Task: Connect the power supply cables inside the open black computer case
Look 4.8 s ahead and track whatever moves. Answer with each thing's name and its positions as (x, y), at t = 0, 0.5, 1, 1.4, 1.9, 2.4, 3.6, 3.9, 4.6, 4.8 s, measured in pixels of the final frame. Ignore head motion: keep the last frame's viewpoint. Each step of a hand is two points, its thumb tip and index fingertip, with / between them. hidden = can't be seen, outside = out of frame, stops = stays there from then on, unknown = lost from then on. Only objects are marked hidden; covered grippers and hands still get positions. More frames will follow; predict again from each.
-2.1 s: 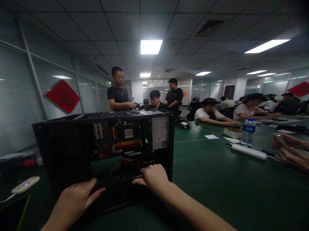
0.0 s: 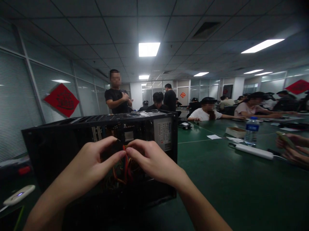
multicolored power cable bundle with connector: (125, 164) (138, 162) (140, 162) (142, 162) (141, 164) (136, 158) (128, 169) stops
left hand: (126, 154)/(123, 151) (130, 163)/(133, 136) (127, 157)/(131, 136) (128, 162)/(131, 136) (130, 168)/(135, 139) (121, 160)/(127, 137) (124, 161)/(127, 161) (125, 162)/(129, 161) unknown
right hand: (127, 151)/(123, 154) (133, 145)/(133, 151) (134, 146)/(134, 152) (131, 150)/(129, 154) (128, 153)/(124, 150) (141, 143)/(131, 134) (139, 161)/(137, 160) stops

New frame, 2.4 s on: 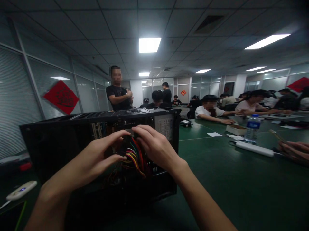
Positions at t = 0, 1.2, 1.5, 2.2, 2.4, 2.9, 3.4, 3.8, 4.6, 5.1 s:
multicolored power cable bundle with connector: (136, 155) (130, 165) (129, 165) (129, 167) (129, 167) (128, 166) (127, 165) stops
left hand: (122, 157)/(127, 133) (124, 157)/(127, 158) (125, 159)/(129, 158) unknown
right hand: (141, 139)/(131, 131) (139, 158)/(137, 157) (139, 158)/(136, 157) (138, 158)/(136, 158) (138, 158)/(136, 158) (137, 159)/(135, 158) (134, 156)/(133, 157) (132, 155)/(132, 155) stops

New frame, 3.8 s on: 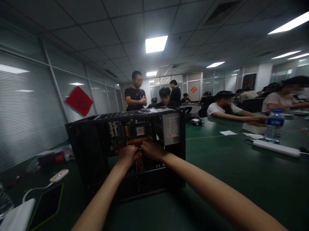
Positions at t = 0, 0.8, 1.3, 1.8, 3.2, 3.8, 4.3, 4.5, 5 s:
open black computer case: (129, 154) (129, 154) (129, 154) (129, 154) (129, 154) (130, 150) (129, 149) (127, 150) (125, 146)
right hand: (143, 150)/(143, 150) (143, 151)/(143, 151) (144, 149)/(143, 149) (144, 149)/(143, 149) (149, 148)/(147, 149) (148, 160)/(147, 160) (148, 163)/(147, 161) (148, 157)/(146, 158) (149, 163)/(148, 162)

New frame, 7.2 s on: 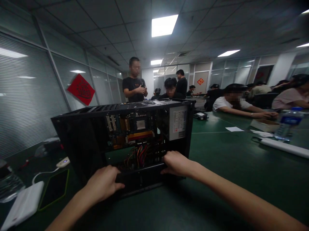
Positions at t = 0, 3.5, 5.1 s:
open black computer case: (126, 148) (206, 131) (137, 139)
multicolored power cable bundle with connector: (140, 155) (140, 155) (151, 146)
left hand: (120, 188)/(119, 184) (197, 159)/(189, 150) (143, 148)/(144, 145)
right hand: (164, 176)/(166, 166) (211, 144)/(213, 152) (162, 150)/(163, 151)

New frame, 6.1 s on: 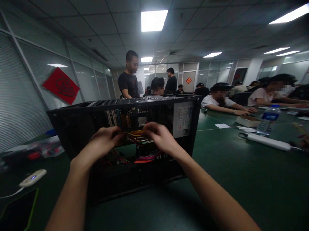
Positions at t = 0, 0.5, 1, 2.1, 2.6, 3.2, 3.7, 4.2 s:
multicolored power cable bundle with connector: (139, 140) (151, 140) (147, 137) (139, 152) (141, 152) (145, 154) stops
left hand: (123, 135)/(125, 134) (139, 151)/(142, 139) (140, 139)/(138, 147) (134, 142)/(135, 148) (139, 143)/(140, 148) (141, 148)/(139, 154) (139, 145)/(138, 149) (139, 144)/(138, 144)
right hand: (147, 132)/(142, 131) (143, 129)/(142, 128) (143, 140)/(140, 140) (151, 148)/(146, 148) (148, 144)/(144, 143) (151, 147)/(149, 147) (149, 147)/(147, 146) (149, 147)/(147, 145)

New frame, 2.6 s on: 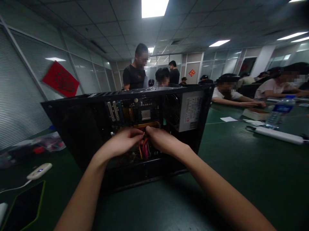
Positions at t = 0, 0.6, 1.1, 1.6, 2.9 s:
right hand: (152, 137)/(148, 137) (155, 141)/(153, 141) (153, 141)/(151, 140) (153, 141)/(150, 139) (148, 136)/(148, 136)

